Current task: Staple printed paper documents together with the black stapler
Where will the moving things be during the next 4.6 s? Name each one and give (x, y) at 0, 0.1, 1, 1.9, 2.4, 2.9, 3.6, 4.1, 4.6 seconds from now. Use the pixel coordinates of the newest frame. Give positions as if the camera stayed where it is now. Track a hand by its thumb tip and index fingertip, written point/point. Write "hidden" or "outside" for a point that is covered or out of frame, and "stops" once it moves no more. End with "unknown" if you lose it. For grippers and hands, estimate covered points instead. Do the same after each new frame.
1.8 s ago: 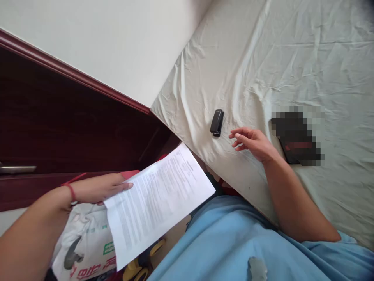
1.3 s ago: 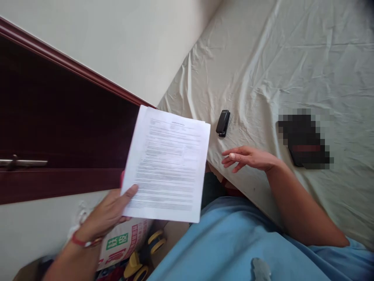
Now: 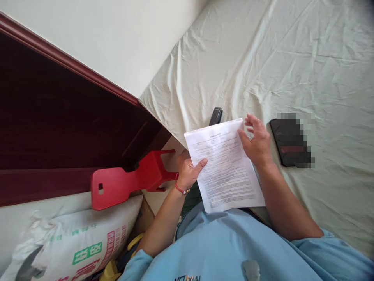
stack of printed white papers: (224, 165) (230, 171) (236, 180) (237, 179) (232, 173) (229, 172) (231, 176) (213, 169) (223, 162)
left hand: (207, 160)/(208, 155) (211, 162)/(214, 157) (219, 165)/(224, 158) (213, 152)/(215, 155) (211, 148)/(212, 149) (212, 146)/(212, 149) (209, 152)/(210, 154) (185, 161)/(189, 157) (191, 161)/(187, 159)
right hand: (238, 129)/(241, 116) (241, 127)/(239, 113) (217, 142)/(210, 133) (218, 135)/(219, 138) (219, 129)/(220, 133) (219, 126)/(208, 123) (227, 136)/(219, 128) (229, 150)/(228, 146) (237, 141)/(243, 150)

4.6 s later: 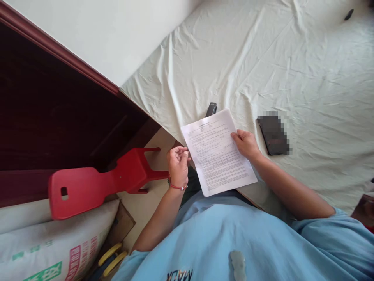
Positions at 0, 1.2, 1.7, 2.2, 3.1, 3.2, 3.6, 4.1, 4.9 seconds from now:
stack of printed white papers: (219, 153) (228, 157) (236, 157) (233, 156) (219, 155) (219, 155) (222, 153) (222, 152) (223, 159)
right hand: (232, 134)/(237, 141) (229, 137)/(236, 140) (228, 137)/(231, 139) (237, 138)/(235, 138) (239, 141)/(233, 138) stops

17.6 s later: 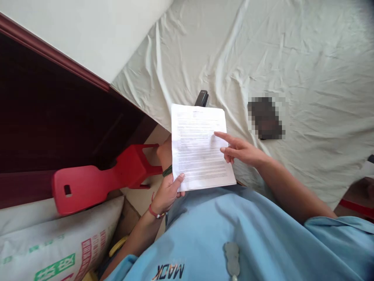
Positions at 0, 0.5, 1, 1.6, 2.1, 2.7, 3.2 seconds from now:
stack of printed white papers: (201, 148) (206, 141) (211, 147) (217, 151) stops
left hand: (188, 173)/(187, 177) (190, 178)/(190, 186) (189, 143)/(192, 139) (204, 140)/(206, 136) (203, 140)/(207, 138) (197, 131)/(204, 137) (198, 129)/(198, 130)
right hand: (220, 150)/(214, 134) (226, 136)/(224, 128) (227, 139)/(223, 136) (238, 119)/(238, 100) (198, 118)/(196, 118) (197, 114)/(200, 120) (204, 113)/(205, 117)

